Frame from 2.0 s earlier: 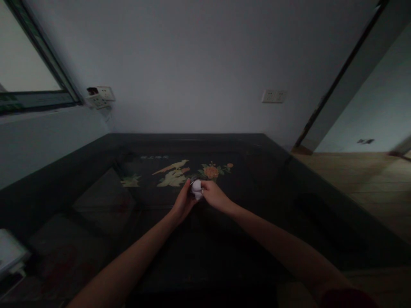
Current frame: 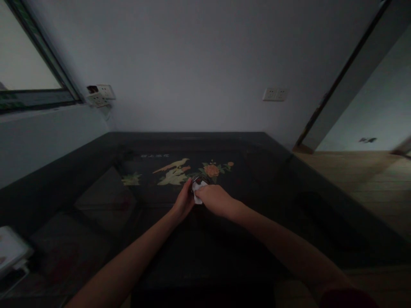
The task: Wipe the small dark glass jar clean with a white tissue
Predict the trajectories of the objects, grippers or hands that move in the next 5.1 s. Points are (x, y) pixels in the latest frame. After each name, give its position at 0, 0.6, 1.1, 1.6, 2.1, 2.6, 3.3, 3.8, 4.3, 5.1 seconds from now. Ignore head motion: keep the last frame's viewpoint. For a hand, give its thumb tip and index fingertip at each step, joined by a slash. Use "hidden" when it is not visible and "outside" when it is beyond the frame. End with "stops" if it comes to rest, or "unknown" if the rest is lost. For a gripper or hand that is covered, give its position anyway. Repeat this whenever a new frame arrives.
right hand: (201, 196)/(198, 199) (201, 197)/(192, 197) (201, 195)/(194, 195) (202, 197)/(198, 199) (199, 193)/(186, 189) (202, 199)/(200, 201) (199, 193)/(185, 187) (201, 198)/(196, 199) (201, 200)/(196, 201) (200, 198)/(198, 198)

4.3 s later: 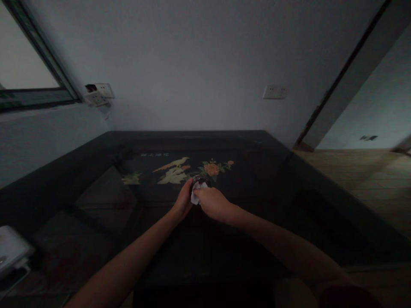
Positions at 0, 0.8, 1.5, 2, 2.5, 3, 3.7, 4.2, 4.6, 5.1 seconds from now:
right hand: (201, 198)/(196, 200) (200, 197)/(198, 197) (197, 192)/(184, 190) (200, 198)/(195, 200) (200, 197)/(195, 198) (197, 196)/(186, 194) (198, 196)/(195, 197) (198, 194)/(189, 194) (197, 197)/(196, 197) (200, 192)/(190, 194)

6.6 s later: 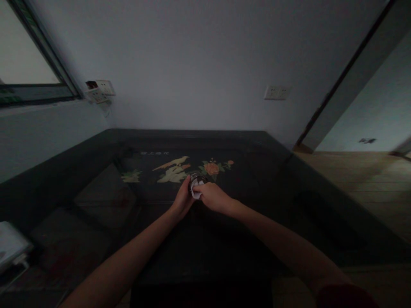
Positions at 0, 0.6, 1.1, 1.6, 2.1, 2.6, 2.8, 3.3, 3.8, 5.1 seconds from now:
white tissue: (196, 190) (202, 180) (207, 179) (197, 184) (201, 186) (198, 181) (196, 182) (199, 188) (197, 185) (197, 186)
left hand: (192, 176)/(200, 177) (196, 179)/(200, 175) (201, 181)/(204, 180) (190, 176)/(203, 176) stops
right hand: (201, 195)/(193, 197) (209, 184)/(203, 190) (209, 182)/(207, 185) (202, 191)/(196, 192) (205, 189)/(202, 191) (201, 184)/(191, 185) (200, 189)/(193, 189) (203, 193)/(202, 194) (200, 188)/(193, 191) (201, 191)/(191, 191)

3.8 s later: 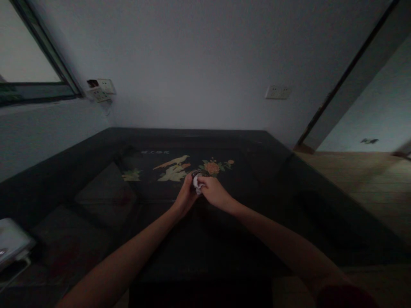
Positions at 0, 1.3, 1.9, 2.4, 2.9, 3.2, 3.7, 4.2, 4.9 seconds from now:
white tissue: (197, 184) (197, 185) (204, 189) (195, 182) (200, 184) (200, 185) (194, 184) (199, 186) (196, 188)
right hand: (201, 187)/(193, 190) (201, 190)/(191, 190) (204, 197)/(204, 200) (199, 186)/(187, 186) (200, 196)/(198, 189) (199, 195)/(198, 190) (198, 188)/(186, 186) (199, 196)/(197, 191) (199, 191)/(190, 193)

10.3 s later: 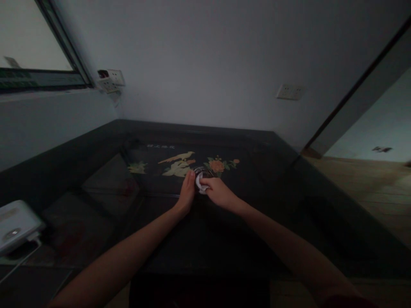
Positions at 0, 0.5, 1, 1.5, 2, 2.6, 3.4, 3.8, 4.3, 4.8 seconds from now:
small dark glass jar: (201, 179) (204, 178) (200, 177) (198, 175) (206, 183) (209, 186) (211, 185) (219, 186) (226, 181) (221, 185)
white tissue: (200, 183) (205, 183) (202, 181) (231, 174) (230, 181) (227, 188) (222, 172) (217, 166) (217, 168) (211, 170)
left hand: (193, 172)/(199, 172) (197, 172)/(201, 174) (194, 172)/(199, 172) (187, 169)/(197, 168) (196, 171)/(208, 173) (201, 174)/(213, 177) (201, 176)/(210, 175) (205, 176)/(218, 179) (216, 191)/(213, 184) (214, 191)/(215, 188)
right hand: (207, 190)/(197, 193) (204, 191)/(202, 184) (205, 186)/(193, 186) (229, 179)/(227, 169) (228, 184)/(228, 177) (219, 201)/(217, 173) (212, 198)/(222, 172) (211, 201)/(225, 173) (220, 191)/(229, 173) (217, 198)/(223, 175)

